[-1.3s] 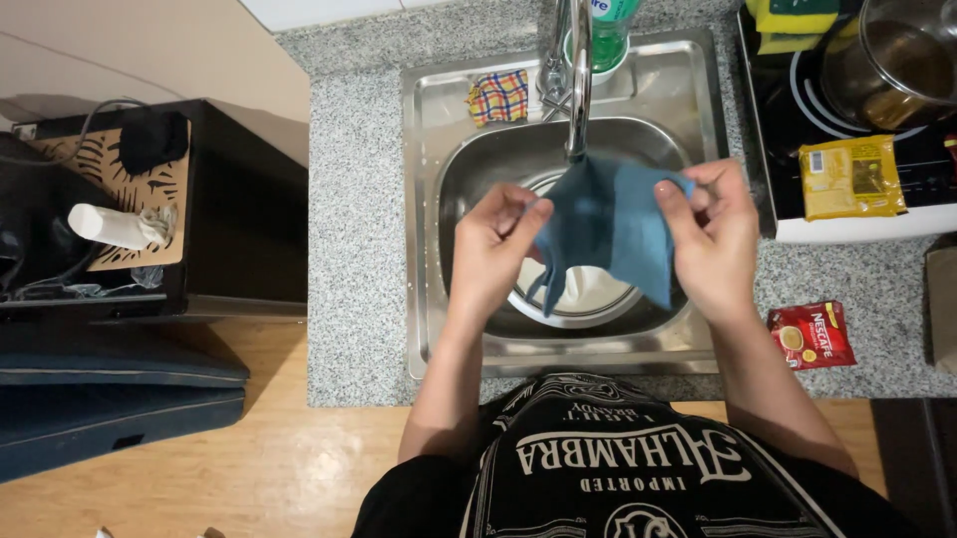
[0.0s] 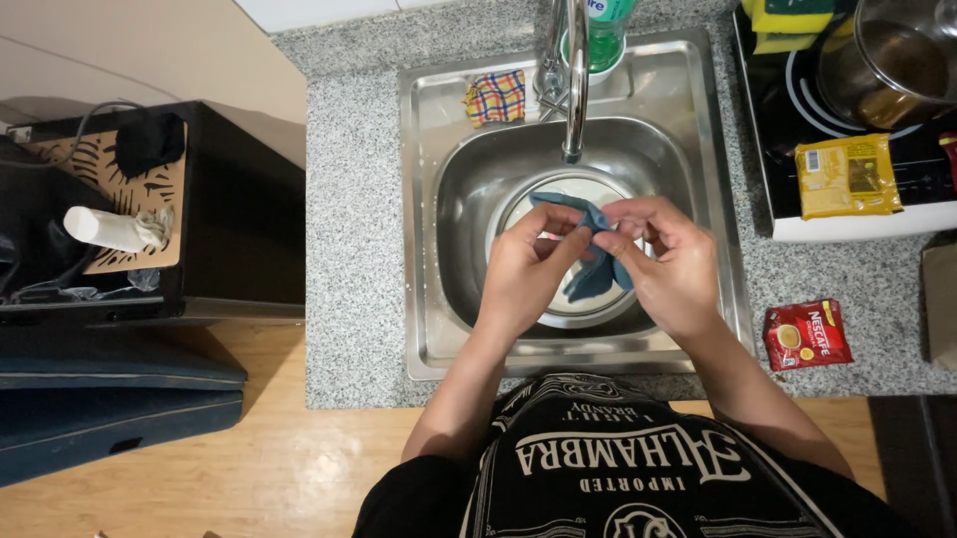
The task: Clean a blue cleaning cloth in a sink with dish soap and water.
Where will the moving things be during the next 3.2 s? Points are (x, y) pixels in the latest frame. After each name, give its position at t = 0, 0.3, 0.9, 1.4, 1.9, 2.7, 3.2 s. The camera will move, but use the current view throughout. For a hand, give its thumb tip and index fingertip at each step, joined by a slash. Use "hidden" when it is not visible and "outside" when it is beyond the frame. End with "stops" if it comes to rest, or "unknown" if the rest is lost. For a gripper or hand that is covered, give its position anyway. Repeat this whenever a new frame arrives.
blue cleaning cloth: (592, 247) (589, 247) (593, 233) (595, 219) (580, 246) (542, 253) (522, 255)
left hand: (586, 234)/(585, 223) (579, 231)/(582, 223) (582, 237)/(562, 194) (558, 239)/(543, 219) (524, 213)/(532, 208) (523, 272)/(510, 204) (506, 271)/(477, 220)
right hand: (592, 233)/(603, 208) (577, 247)/(594, 215) (620, 214)/(617, 200) (662, 189)/(657, 174) (626, 201)/(647, 156) (566, 260)/(568, 201) (551, 246)/(554, 217)

